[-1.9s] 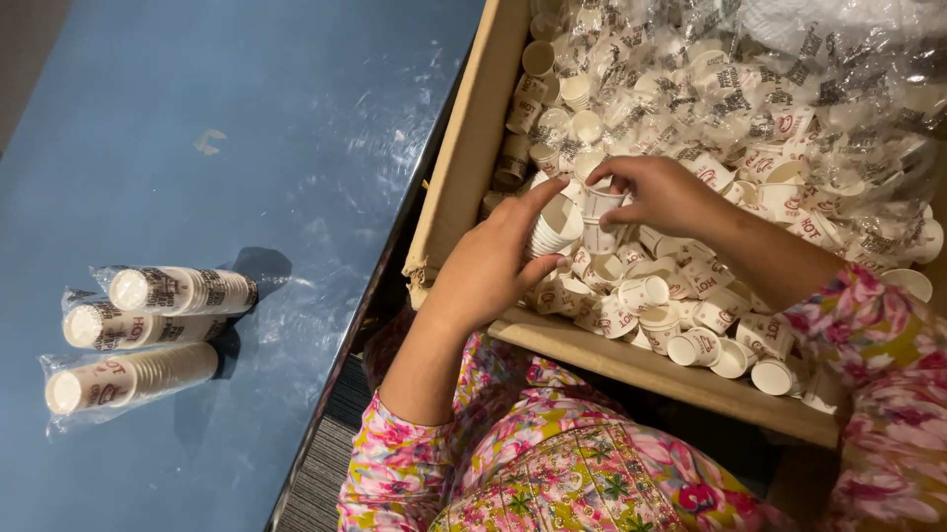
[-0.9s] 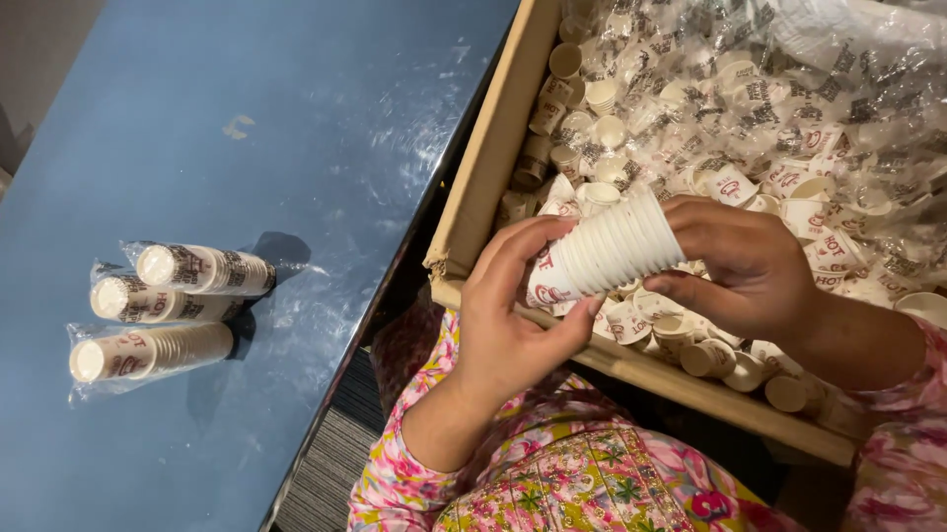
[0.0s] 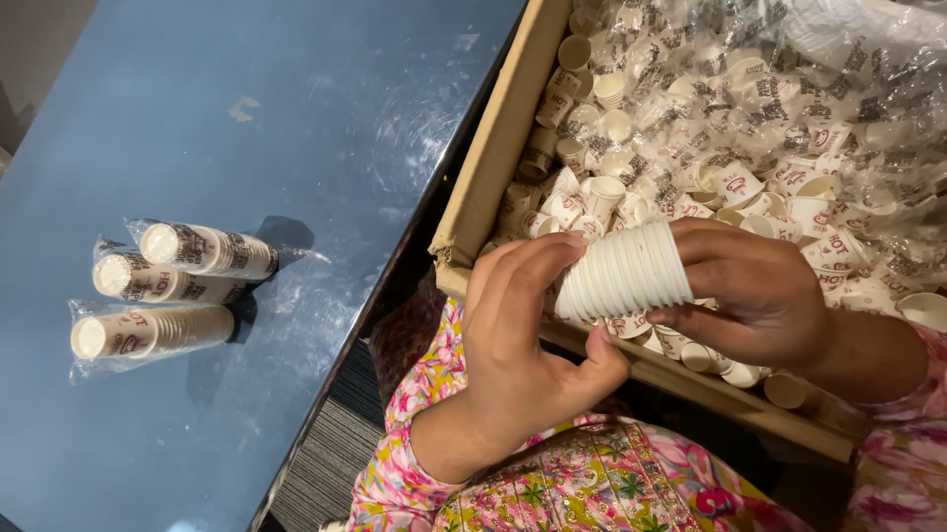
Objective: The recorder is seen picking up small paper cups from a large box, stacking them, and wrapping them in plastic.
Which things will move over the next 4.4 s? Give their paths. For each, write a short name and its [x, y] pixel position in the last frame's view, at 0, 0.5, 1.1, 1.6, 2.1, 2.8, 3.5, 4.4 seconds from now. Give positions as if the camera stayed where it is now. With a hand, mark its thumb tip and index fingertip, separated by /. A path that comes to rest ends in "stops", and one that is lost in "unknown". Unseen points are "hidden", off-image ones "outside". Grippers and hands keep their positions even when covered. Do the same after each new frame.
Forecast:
stack of nested paper cups: [616, 275] [619, 274] [621, 271] [619, 269] [612, 270] [587, 189] [573, 196] [578, 192]
left hand: [598, 325]/[573, 246] [614, 327]/[580, 248] [627, 315]/[583, 245] [622, 312]/[579, 243] [617, 311]/[577, 243] [596, 234]/[563, 163] [584, 233]/[547, 174] [584, 232]/[568, 163]
right hand: [656, 320]/[654, 295] [652, 318]/[651, 290] [649, 314]/[646, 280] [651, 304]/[643, 273] [656, 302]/[640, 278] [658, 211]/[630, 172] [644, 156]/[656, 107] [615, 182]/[610, 148]

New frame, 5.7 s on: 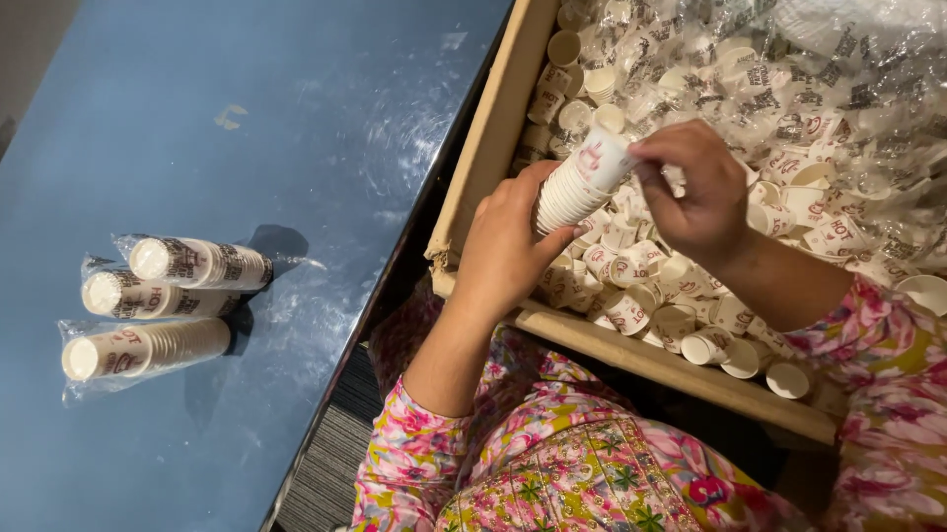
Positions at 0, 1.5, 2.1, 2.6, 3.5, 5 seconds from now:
stack of nested paper cups: [570, 195] [559, 177] [566, 180] [570, 181] [559, 176] [609, 205]
small white paper cup: hidden hidden [653, 113] [598, 158] hidden hidden
left hand: [576, 233]/[556, 167] [560, 223]/[536, 155] [561, 228]/[545, 160] [573, 231]/[551, 167] [556, 223]/[532, 158] [582, 253]/[573, 183]
right hand: [637, 160]/[640, 153] [627, 212]/[618, 190] [656, 142]/[652, 75] [641, 184]/[627, 118] [668, 89]/[667, 84] [669, 213]/[653, 182]

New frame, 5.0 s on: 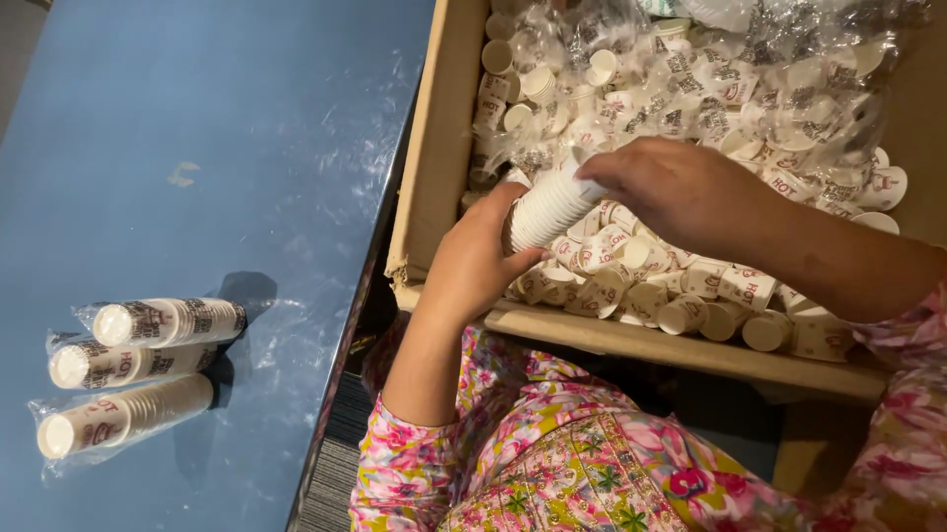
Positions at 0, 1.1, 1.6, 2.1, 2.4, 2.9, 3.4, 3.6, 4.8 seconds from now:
stack of nested paper cups: [555, 204] [544, 198] [545, 190] [545, 194] [549, 199] [551, 187] [554, 160] [578, 119] [627, 199]
clear printed plastic sleeve: hidden hidden hidden hidden hidden hidden hidden [504, 177] [474, 206]
small white paper cup: hidden hidden hidden [654, 162] [663, 146] [574, 153] hidden hidden hidden
left hand: [540, 254]/[518, 189] [536, 251]/[512, 188] [537, 245]/[510, 179] [540, 246]/[514, 185] [534, 249]/[516, 188] [553, 252]/[525, 188] [549, 258]/[506, 164] [493, 209]/[455, 158] [463, 189]/[459, 178]
right hand: [611, 202]/[590, 176] [606, 173]/[597, 163] [675, 145]/[676, 144] [672, 144]/[668, 136] [671, 127]/[661, 107] [594, 223]/[559, 120] [537, 242]/[548, 122] [565, 158]/[554, 108] [673, 250]/[599, 173]

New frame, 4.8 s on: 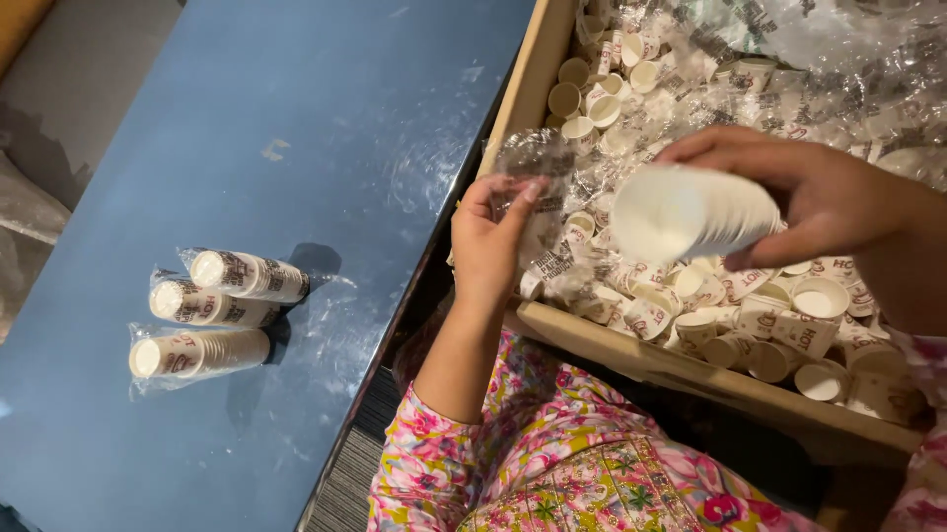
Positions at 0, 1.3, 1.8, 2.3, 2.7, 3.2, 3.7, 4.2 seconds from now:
stack of nested paper cups: [695, 216] [669, 243] [604, 251] [605, 245] [606, 236] [614, 228] [608, 247] [582, 253]
clear printed plastic sleeve: [539, 207] [592, 261] [593, 260] [597, 248] [602, 240] [608, 225] [605, 243] [581, 253]
left hand: [532, 189]/[528, 179] [620, 297]/[619, 223] [607, 281]/[600, 210] [616, 284]/[609, 204] [612, 277]/[610, 199] [577, 225]/[562, 177] [589, 239]/[583, 220] [553, 214]/[553, 199]
right hand: [735, 272]/[671, 188] [738, 301]/[718, 170] [606, 276]/[560, 215] [620, 213]/[606, 176] [628, 203]/[624, 187] [622, 182]/[629, 173] [625, 210]/[613, 191] [600, 263]/[595, 244]

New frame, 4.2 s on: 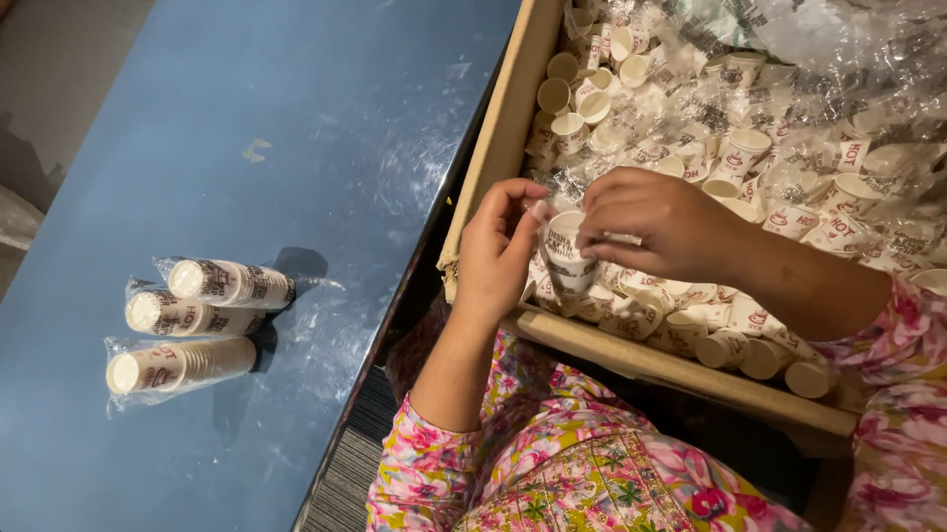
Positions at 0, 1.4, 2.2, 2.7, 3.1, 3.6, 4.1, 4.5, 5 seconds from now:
stack of nested paper cups: [571, 251] [642, 288] [639, 296] [137, 370] [113, 335] [106, 370] [135, 372] [105, 389] [105, 389]
wrapped stack of paper cups: [229, 284] [229, 284] [229, 284] [229, 284] [229, 284] [254, 243] [262, 267] [265, 242] [248, 248]
wrapped stack of paper cups: [180, 364] [180, 364] [180, 364] [180, 364] [180, 364] [151, 325] [171, 333] [172, 341] [133, 354]
clear printed plastic sleeve: [570, 251] [642, 288] [639, 296] [144, 366] [116, 337] [108, 372] [138, 374] [108, 391] [108, 391]
left hand: [541, 211]/[541, 196] [662, 305]/[630, 227] [593, 304]/[625, 236] [337, 289]/[254, 289] [288, 296]/[218, 298] [295, 332]/[161, 330] [301, 347]/[195, 313] [215, 349]/[187, 328] [223, 362]/[171, 365]
right hand: [589, 261]/[584, 242] [688, 222]/[686, 198] [610, 159]/[590, 156] [543, 288]/[507, 241] [354, 236]/[330, 190] [315, 270]/[284, 239] [315, 288]/[272, 253] [316, 269]/[289, 242] [323, 255]/[325, 238]

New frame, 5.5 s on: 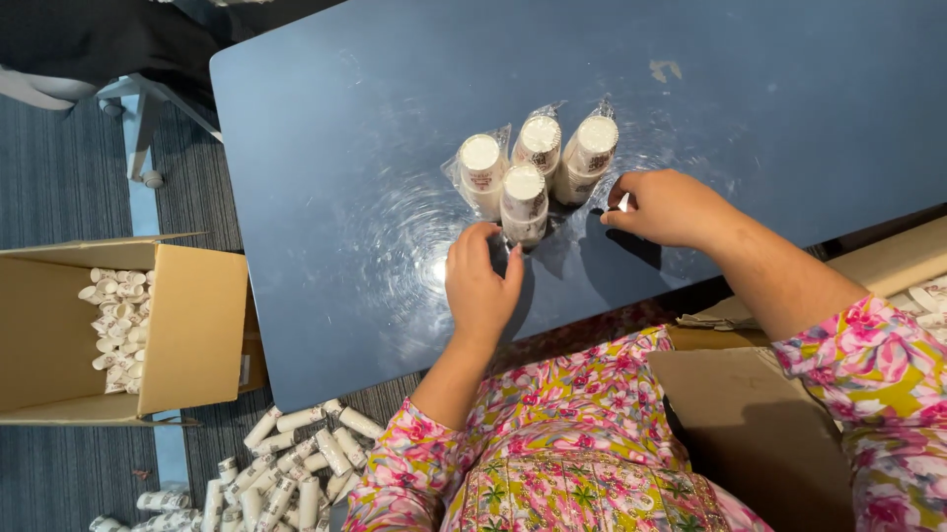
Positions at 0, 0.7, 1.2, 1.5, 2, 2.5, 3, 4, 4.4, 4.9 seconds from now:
stack of nested paper cups: [524, 205] [524, 205] [509, 200] [492, 179] [497, 186] [516, 215] [509, 226] [506, 259] stops
wrapped stack of paper cups: [586, 158] [586, 158] [586, 158] [586, 158] [584, 155] [556, 180] [551, 191] [549, 225] stops
wrapped stack of paper cups: [537, 148] [537, 148] [537, 148] [537, 148] [537, 148] [514, 149] [519, 152] [522, 186] stops
wrapped stack of paper cups: [481, 171] [481, 171] [458, 181] [445, 182] [450, 169] [471, 182] [474, 190] [467, 200] stops
clear printed plastic sleeve: [524, 208] [524, 208] [509, 203] [492, 182] [497, 189] [516, 218] [509, 229] [505, 260] stops
left hand: [520, 251]/[492, 228] [515, 236]/[411, 171] [476, 213]/[453, 152] [459, 219]/[440, 157] [447, 193]/[426, 134] [467, 200]/[477, 159] [485, 250]/[473, 147] [394, 187]/[356, 134] [276, 274]/[188, 270] [754, 387]/[769, 359]
right hand: [605, 221]/[615, 205] [599, 230]/[603, 211] [549, 283]/[517, 248] [543, 280]/[508, 221] [596, 206]/[603, 175] [551, 223]/[545, 176] [545, 257]/[538, 166] [577, 233]/[565, 145] [900, 221]/outside outside/[934, 347]

